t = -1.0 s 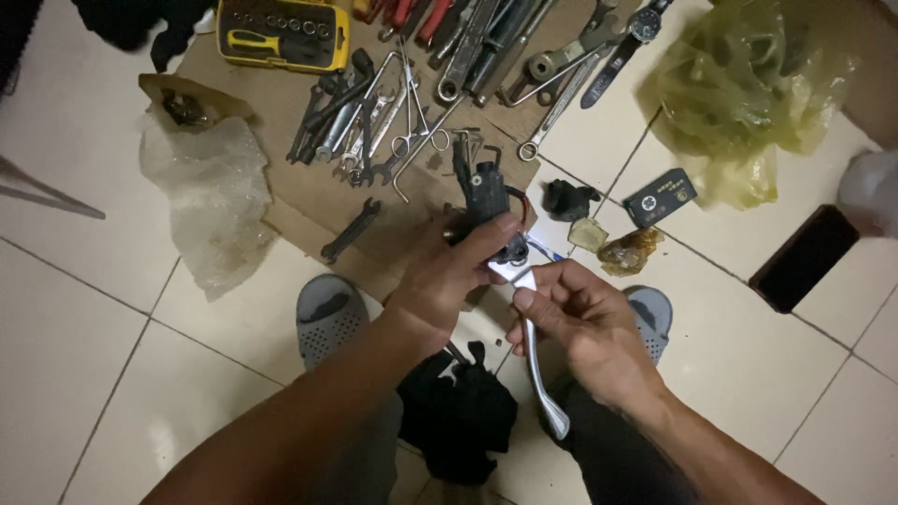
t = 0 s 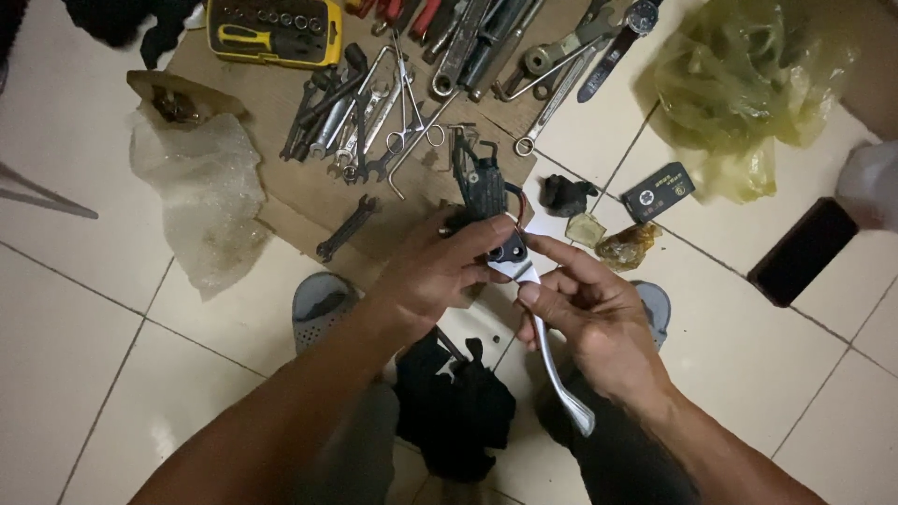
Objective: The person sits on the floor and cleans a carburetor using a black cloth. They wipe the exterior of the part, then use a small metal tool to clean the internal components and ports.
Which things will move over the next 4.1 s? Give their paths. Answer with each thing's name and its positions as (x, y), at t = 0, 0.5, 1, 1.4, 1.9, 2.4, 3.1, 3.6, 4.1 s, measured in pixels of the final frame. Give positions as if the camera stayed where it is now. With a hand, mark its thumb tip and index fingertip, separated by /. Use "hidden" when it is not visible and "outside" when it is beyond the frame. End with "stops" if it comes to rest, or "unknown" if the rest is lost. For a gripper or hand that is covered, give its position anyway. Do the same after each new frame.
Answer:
black brake lever assembly with silver handle: (501, 241) (502, 244) (518, 233) stops
left hand: (490, 252)/(512, 214) (513, 244)/(509, 220) (545, 240)/(512, 220) (544, 232)/(521, 212) (475, 186)/(492, 211) (487, 175)/(482, 198) (482, 190)/(513, 208) (480, 192)/(510, 211) (482, 189)/(505, 207)
right hand: (524, 296)/(527, 243) (524, 308)/(524, 253) (536, 287)/(541, 240) (535, 289)/(534, 256) (534, 275)/(530, 252) (531, 274)/(518, 253) (516, 286)/(528, 249) (518, 284)/(526, 249) (534, 281)/(537, 248)

